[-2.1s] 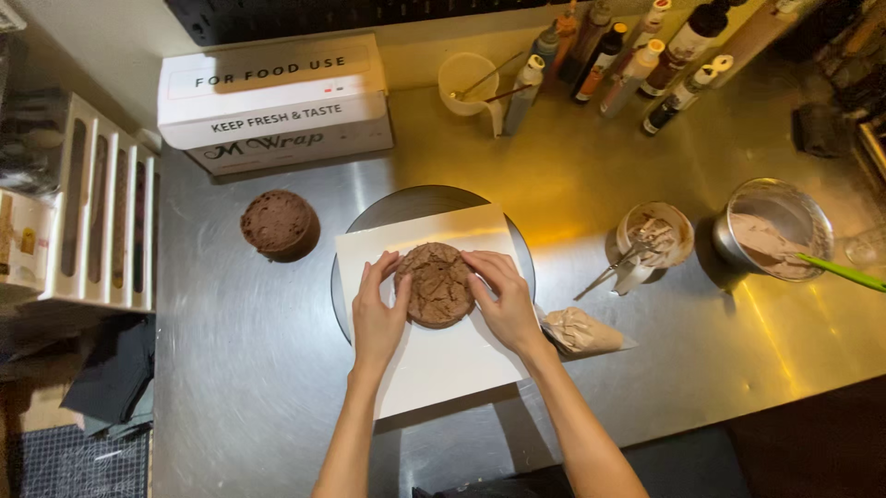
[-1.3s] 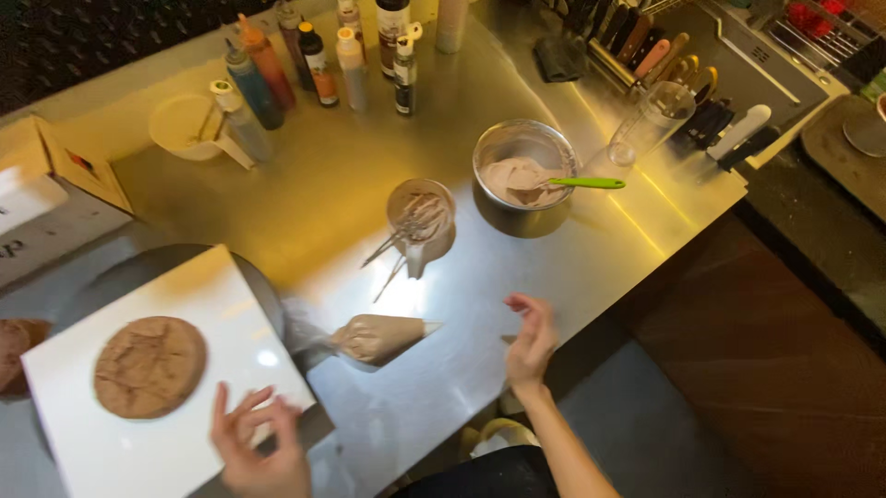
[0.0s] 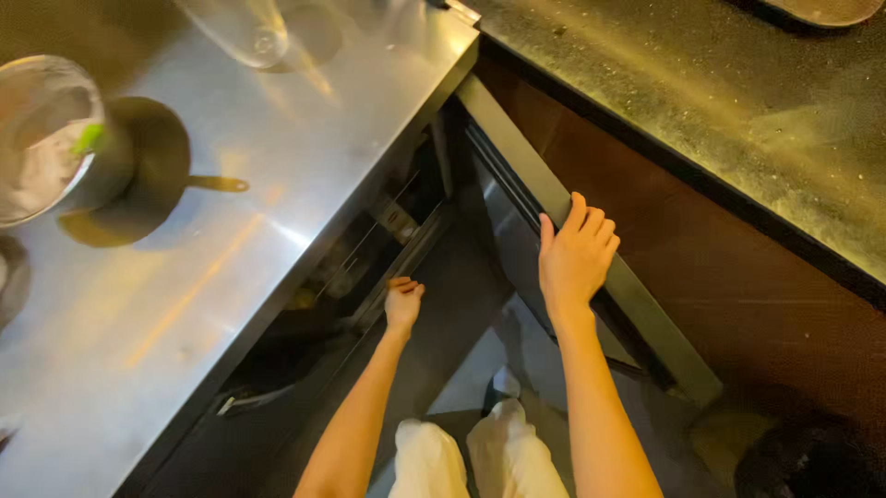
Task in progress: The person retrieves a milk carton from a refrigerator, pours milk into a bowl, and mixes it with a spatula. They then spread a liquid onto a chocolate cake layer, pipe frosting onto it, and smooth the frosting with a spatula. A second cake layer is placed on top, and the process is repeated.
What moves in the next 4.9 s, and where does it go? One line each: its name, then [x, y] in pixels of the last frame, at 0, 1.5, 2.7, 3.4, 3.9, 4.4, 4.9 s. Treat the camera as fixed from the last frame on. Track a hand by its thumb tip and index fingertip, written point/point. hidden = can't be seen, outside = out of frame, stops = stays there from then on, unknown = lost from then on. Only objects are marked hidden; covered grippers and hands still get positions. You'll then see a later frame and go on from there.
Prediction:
red and green milk carton: hidden [394, 180] [464, 324] [483, 217] [476, 161] outside outside
steel refrigerator door: [574, 263] [603, 126] stops
small dark jar: hidden [427, 197] [446, 193] hidden hidden hidden hidden
left hand: [422, 285]/[409, 276] [386, 183]/[377, 186] [438, 326]/[422, 319] [462, 177]/[451, 208] [466, 142]/[414, 57] outside outside
right hand: [539, 214]/[574, 191] [413, 205]/[433, 178] [438, 211]/[450, 184] [477, 249]/[512, 194] [500, 167]/[485, 80] [211, 107]/outside outside

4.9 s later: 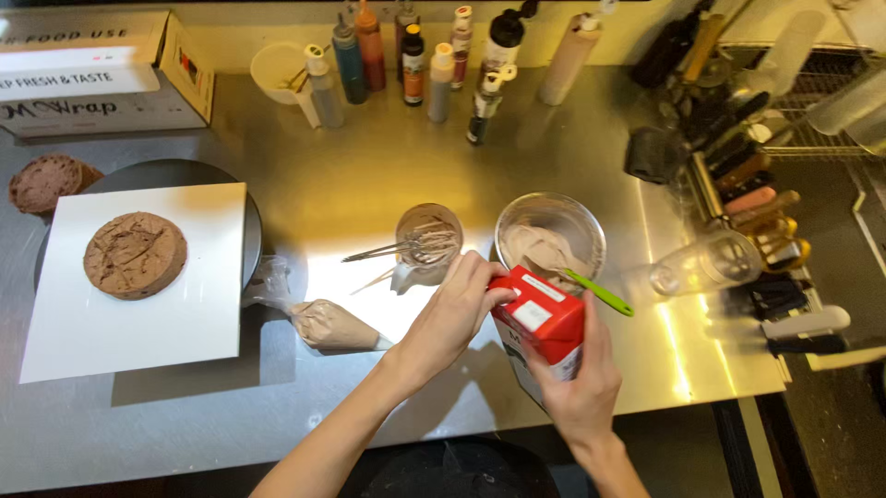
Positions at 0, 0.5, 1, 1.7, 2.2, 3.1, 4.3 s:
red and green milk carton: [540, 332] [479, 309] [483, 300] [486, 307] [499, 284] outside outside
red carton cap: hidden hidden hidden hidden [441, 219] outside hidden
left hand: [508, 298]/[501, 277] [432, 261]/[454, 247] [400, 193]/[385, 201] [340, 211]/[335, 217] [445, 235]/[442, 210] outside outside
right hand: [528, 346]/[590, 292] [478, 302]/[518, 233] [466, 271]/[502, 212] [464, 271]/[502, 225] [494, 303]/[556, 257] outside outside

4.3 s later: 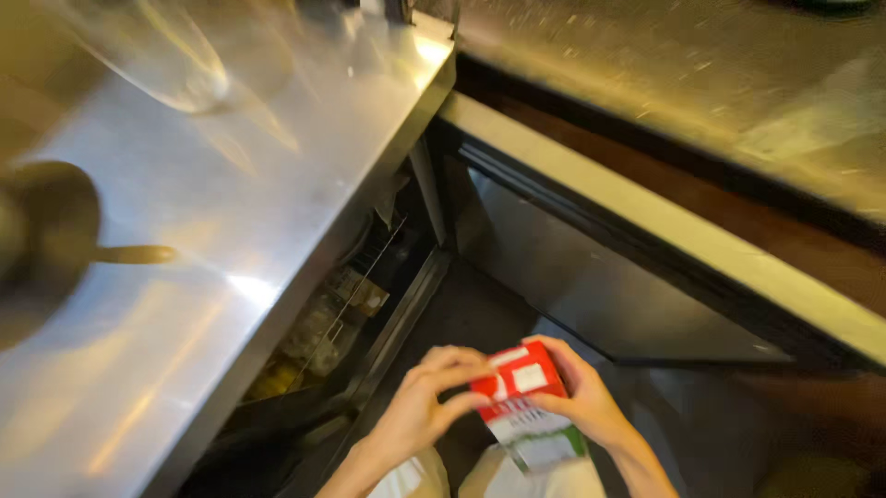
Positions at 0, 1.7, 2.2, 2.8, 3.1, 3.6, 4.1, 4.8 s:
red and green milk carton: [529, 405] [397, 234] hidden hidden hidden hidden hidden hidden
steel refrigerator door: [637, 256] [600, 241] [648, 287] hidden hidden hidden hidden hidden
left hand: [481, 403]/[482, 368] [381, 260]/[369, 253] [515, 227]/[526, 214] outside unknown
right hand: [526, 397]/[527, 341] [703, 201]/[728, 179] [579, 232]/[634, 219] [517, 165]/[531, 159] outside unknown

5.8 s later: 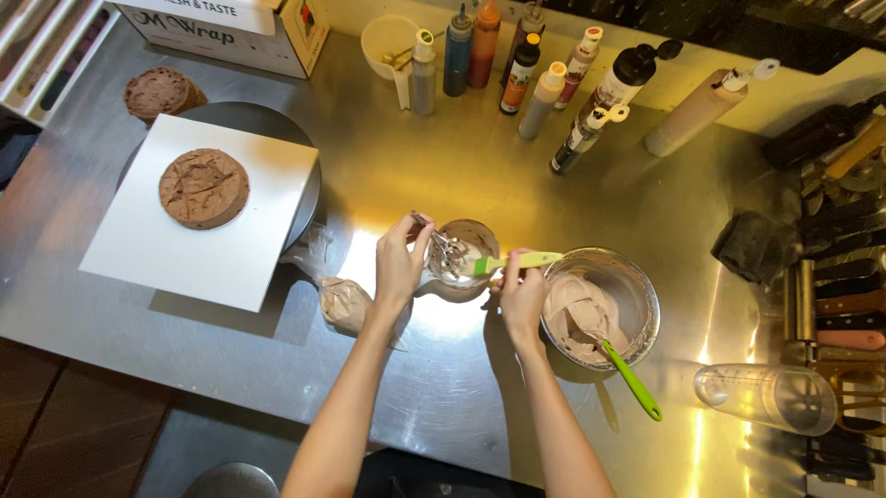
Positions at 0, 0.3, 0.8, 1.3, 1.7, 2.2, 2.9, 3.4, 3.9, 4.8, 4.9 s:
green pastry brush: [512, 263] [498, 254] [493, 243] [499, 259] [504, 272] [507, 266] [496, 284] [510, 329] [530, 272] [462, 230] [469, 228]
pair of metal beaters: [439, 243] [450, 251] [445, 253] [445, 254] [442, 259] [438, 257] [438, 254] [442, 257] [449, 269] [460, 288] [461, 289]
left hand: [430, 228]/[426, 225] [445, 241]/[439, 235] [441, 247]/[434, 239] [439, 242]/[433, 233] [436, 244]/[430, 228] [434, 242]/[428, 234] [433, 244]/[427, 236] [436, 246]/[429, 237] [436, 287]/[445, 273] [454, 318]/[460, 305] [452, 317]/[458, 303]
right hand: [514, 254]/[510, 256] [490, 252]/[492, 248] [485, 236]/[492, 239] [475, 267]/[485, 264] [504, 255]/[501, 264] [505, 250]/[510, 259] [490, 271]/[492, 280] [502, 321]/[504, 317] [521, 264]/[520, 265] [455, 220]/[458, 228] [464, 216]/[463, 224]

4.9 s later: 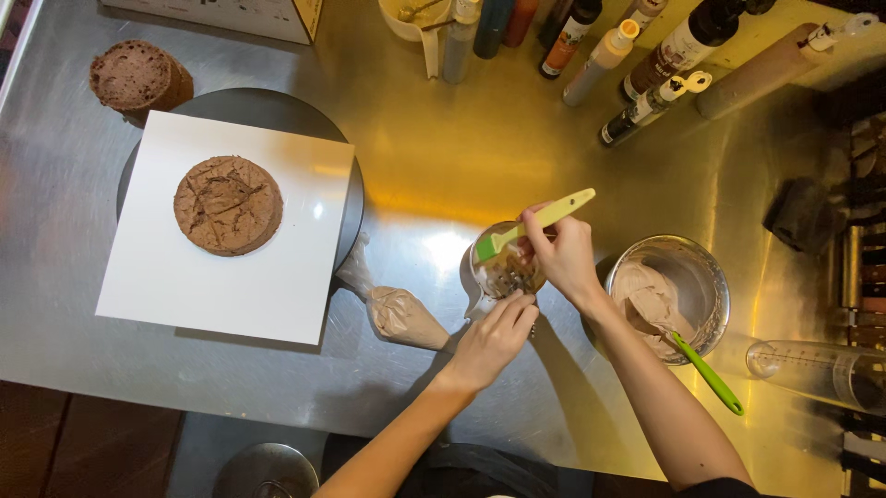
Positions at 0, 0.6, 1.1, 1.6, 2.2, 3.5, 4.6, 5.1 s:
green pastry brush: [532, 224] [573, 246] [592, 262] [544, 274] [572, 266] [257, 225] [191, 214] [176, 256]
clear plastic measuring cup: [505, 261] [505, 261] [505, 261] [508, 268] [525, 266] outside outside outside
pair of metal beaters: [516, 285] [501, 271] [495, 278] [475, 275] [489, 271] outside outside outside
white square cake board: [227, 225] [227, 225] [227, 225] [227, 225] [227, 225] [227, 225] [189, 241] [180, 245]
dark round cake turntable: [239, 195] [239, 195] [239, 195] [239, 195] [239, 195] [239, 195] [199, 203] [192, 212]
left hand: [518, 321]/[526, 308] [493, 301]/[504, 283] [485, 284]/[481, 271] [483, 277]/[466, 260] [486, 262]/[489, 260] outside outside outside
right hand: [527, 213]/[522, 219] [567, 238]/[566, 235] [586, 253]/[578, 253] [542, 267]/[543, 267] [567, 257]/[567, 258] [260, 207]/[258, 213] [176, 197]/[190, 208] [153, 232]/[173, 242]

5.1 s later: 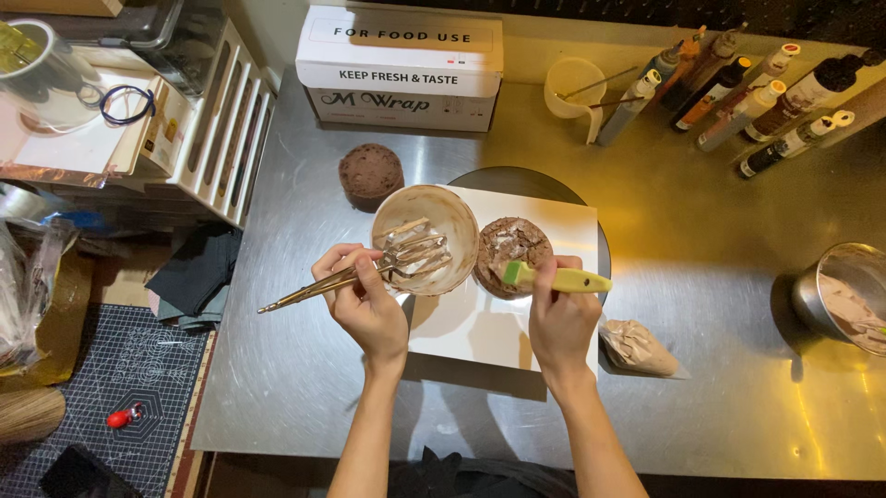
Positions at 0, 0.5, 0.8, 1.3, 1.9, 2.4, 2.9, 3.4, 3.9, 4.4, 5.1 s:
green pastry brush: [554, 278] [527, 231] [538, 229] [569, 262] [560, 278] [558, 228] [562, 201] [579, 215] [606, 255] [575, 248] [637, 278]
clear plastic measuring cup: [425, 239] [446, 237] [442, 235] [420, 227] [417, 230] [417, 231] [416, 231] [415, 230] [423, 231] [446, 235] [427, 223]
pair of metal beaters: [370, 270] [395, 272] [390, 263] [368, 257] [365, 261] [364, 262] [363, 261] [361, 260] [368, 261] [398, 281] [371, 260]
left hand: [364, 257]/[380, 256] [403, 255]/[408, 250] [397, 249]/[404, 247] [364, 243]/[378, 243] [356, 248]/[373, 248] [355, 251]/[372, 251] [354, 252]/[371, 250] [352, 250]/[370, 250] [363, 250]/[379, 249] [409, 264]/[413, 260] [366, 249]/[380, 250]
right hand: [543, 260]/[538, 270] [518, 221]/[515, 229] [533, 212]/[518, 229] [575, 245]/[560, 256] [563, 261]/[557, 273] [554, 209]/[547, 223] [547, 188]/[538, 207] [578, 199]/[564, 214] [595, 237]/[584, 251] [569, 228]/[550, 246] [640, 255]/[617, 268]

